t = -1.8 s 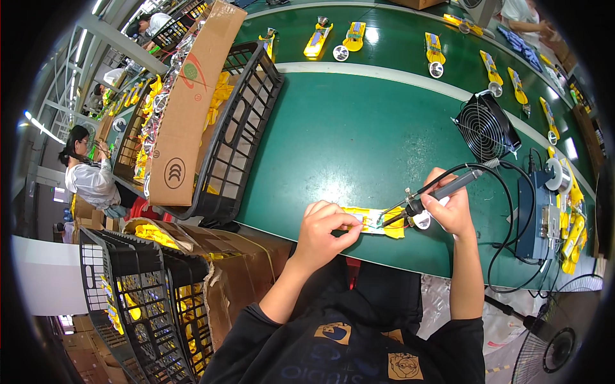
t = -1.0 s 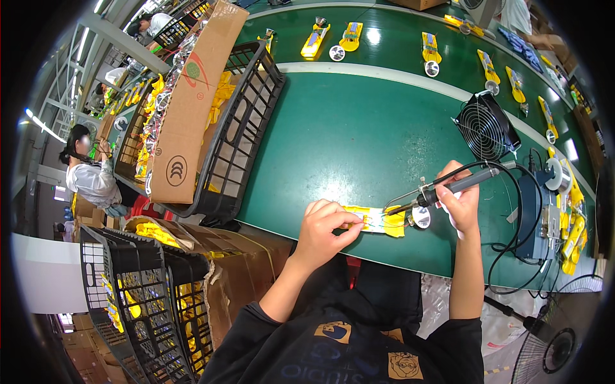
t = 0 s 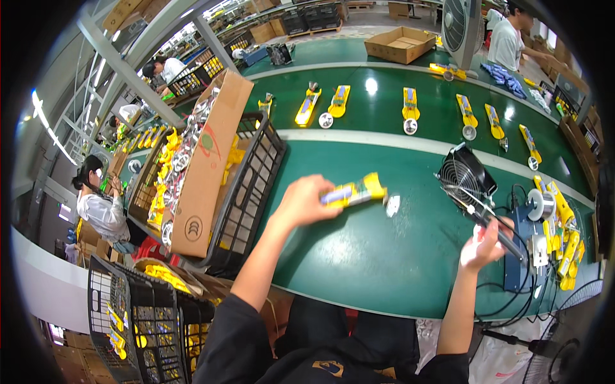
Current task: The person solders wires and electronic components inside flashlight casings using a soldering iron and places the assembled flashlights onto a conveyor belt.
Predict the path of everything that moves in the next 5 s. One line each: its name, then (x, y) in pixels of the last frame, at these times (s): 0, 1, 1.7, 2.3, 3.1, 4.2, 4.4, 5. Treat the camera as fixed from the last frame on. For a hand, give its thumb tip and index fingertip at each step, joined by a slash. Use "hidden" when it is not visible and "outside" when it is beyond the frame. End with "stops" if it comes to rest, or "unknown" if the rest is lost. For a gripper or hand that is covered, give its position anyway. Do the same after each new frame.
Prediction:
grey soldering iron: (490, 227) (486, 232) (486, 218) (467, 211) (442, 226) (424, 249) stops
yellow flashlight casing with reflector: (350, 194) (349, 109) stops
yellow flashlight casing with reflector: (339, 100) (344, 100) (347, 291) (354, 287) (354, 277) stops
left hand: (339, 209)/(333, 192) (337, 114)/(328, 105) (359, 271)/(369, 271) (348, 286)/(357, 265) (358, 281)/(350, 282) (358, 284)/(355, 281) stops
right hand: (492, 219)/(493, 217) (487, 222)/(487, 223) (486, 205)/(485, 208) (463, 202)/(465, 204) (442, 217)/(445, 219) (413, 253)/(419, 250) (410, 253)/(416, 252) (409, 255)/(414, 253)

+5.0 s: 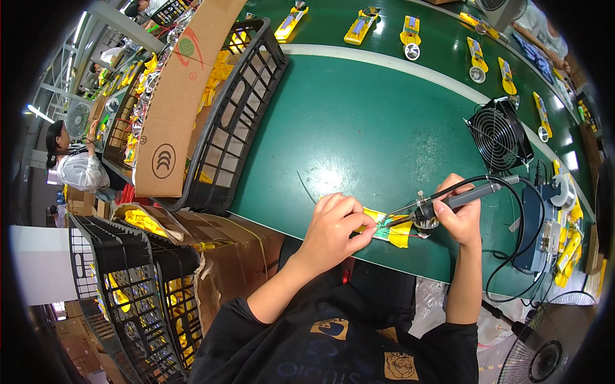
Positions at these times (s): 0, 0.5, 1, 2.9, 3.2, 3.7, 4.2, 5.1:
grey soldering iron: (450, 203) (455, 202) (461, 194) (445, 202) (445, 201) (444, 201) (441, 200) (465, 171)
right hand: (436, 205)/(441, 203) (442, 202)/(448, 201) (451, 194)/(456, 192) (435, 205)/(437, 202) (435, 204)/(437, 201) (433, 203)/(436, 200) (432, 202)/(435, 199) (470, 163)/(470, 163)

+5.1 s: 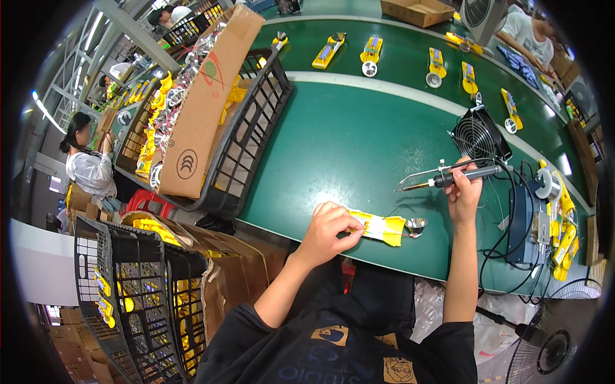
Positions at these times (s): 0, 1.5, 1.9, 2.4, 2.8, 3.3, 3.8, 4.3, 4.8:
grey soldering iron: (455, 178) (493, 194) (500, 191) (497, 184) (486, 173) (484, 175) (480, 176) (459, 187) (436, 198)
yellow flashlight casing with reflector: (371, 226) (386, 53) stops
yellow flashlight casing with reflector: (372, 49) (366, 49) (357, 52) (371, 224) (373, 222) (373, 232) (377, 230) stops
left hand: (359, 232)/(357, 228) (369, 60)/(355, 56) (344, 74)/(332, 64) (369, 193)/(390, 195) (373, 224)/(364, 197) (367, 229)/(377, 214) (370, 224)/(372, 221) (369, 230)/(370, 225) (370, 229)/(369, 225)
right hand: (458, 170)/(458, 171) (497, 186)/(496, 187) (504, 181)/(500, 182) (498, 171)/(495, 174) (485, 162)/(483, 165) (482, 163)/(481, 167) (479, 165)/(478, 168) (455, 182)/(457, 181) (426, 203)/(428, 200)

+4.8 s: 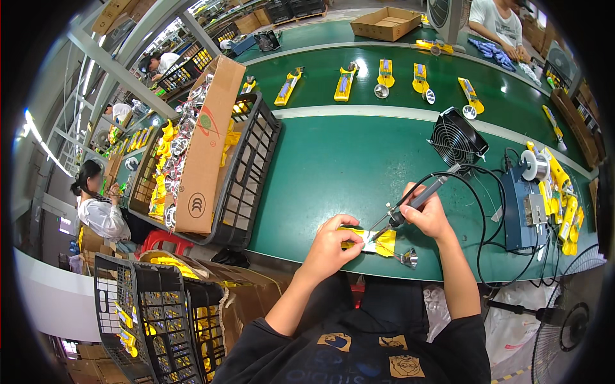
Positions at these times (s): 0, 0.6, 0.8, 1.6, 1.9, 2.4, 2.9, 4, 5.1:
grey soldering iron: (413, 204) (412, 204) (412, 205) (421, 199) (424, 193) (430, 186) (431, 186) (416, 202) (430, 188)
left hand: (359, 243)/(358, 239) (360, 243)/(358, 240) (360, 244)/(358, 240) (360, 243)/(359, 239) (360, 243)/(358, 240) (320, 249)/(319, 248) (344, 233)/(346, 228) (356, 247)/(353, 243) (356, 247)/(355, 243)
right hand: (404, 210)/(407, 207) (401, 211)/(404, 209) (401, 211)/(404, 209) (410, 204)/(413, 202) (413, 197)/(417, 196) (423, 186)/(427, 185) (425, 182)/(428, 182) (405, 209)/(408, 205) (425, 186)/(427, 186)

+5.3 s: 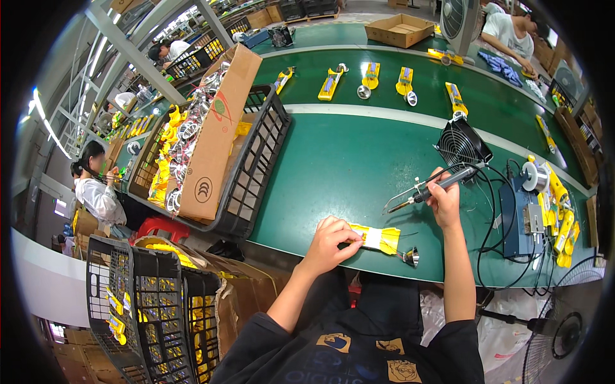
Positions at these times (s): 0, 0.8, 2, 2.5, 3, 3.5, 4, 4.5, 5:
grey soldering iron: (436, 187) (465, 188) (461, 198) (471, 187) (474, 181) (463, 172) (464, 177) (456, 179) (424, 200)
yellow flashlight casing with reflector: (367, 237) (355, 172) (328, 85) stops
yellow flashlight casing with reflector: (371, 75) (371, 75) (363, 75) (361, 114) (374, 231) (372, 224) (371, 238) stops
left hand: (358, 243)/(357, 239) (341, 186)/(340, 169) (365, 78)/(358, 72) (346, 123)/(356, 108) (368, 221)/(394, 204) (357, 240)/(365, 216) (368, 242)/(373, 232) (366, 237)/(365, 234) (365, 242)/(366, 239)
right hand: (431, 182)/(433, 183) (461, 178)/(463, 179) (454, 188)/(455, 191) (463, 176)/(465, 177) (471, 170)/(471, 172) (460, 163)/(461, 166) (461, 167)/(463, 170) (453, 170)/(456, 172) (416, 205)/(418, 202)

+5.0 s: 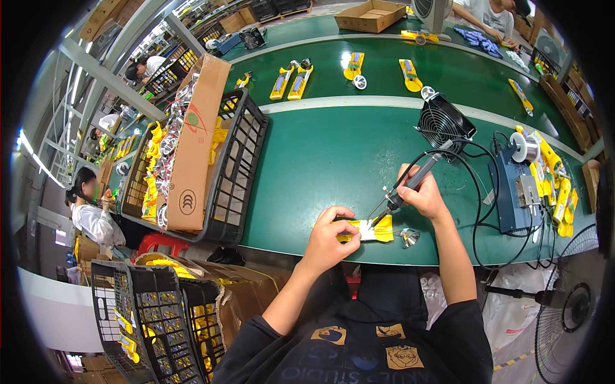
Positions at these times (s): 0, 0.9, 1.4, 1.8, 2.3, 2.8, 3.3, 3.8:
grey soldering iron: (409, 184) (405, 188) (415, 179) (410, 182) (404, 186) (418, 176) (420, 170) (428, 162)
left hand: (355, 234)/(355, 230) (355, 234)/(354, 231) (355, 233)/(355, 230) (356, 233)/(355, 229) (356, 233)/(356, 229) (357, 233)/(356, 230) (356, 232)/(354, 229) (325, 265)/(331, 257)
right hand: (401, 190)/(404, 187) (395, 195)/(398, 190) (405, 183)/(409, 181) (402, 185)/(405, 182) (396, 192)/(399, 188) (407, 180)/(410, 178) (411, 170)/(413, 171) (418, 157)/(421, 158)

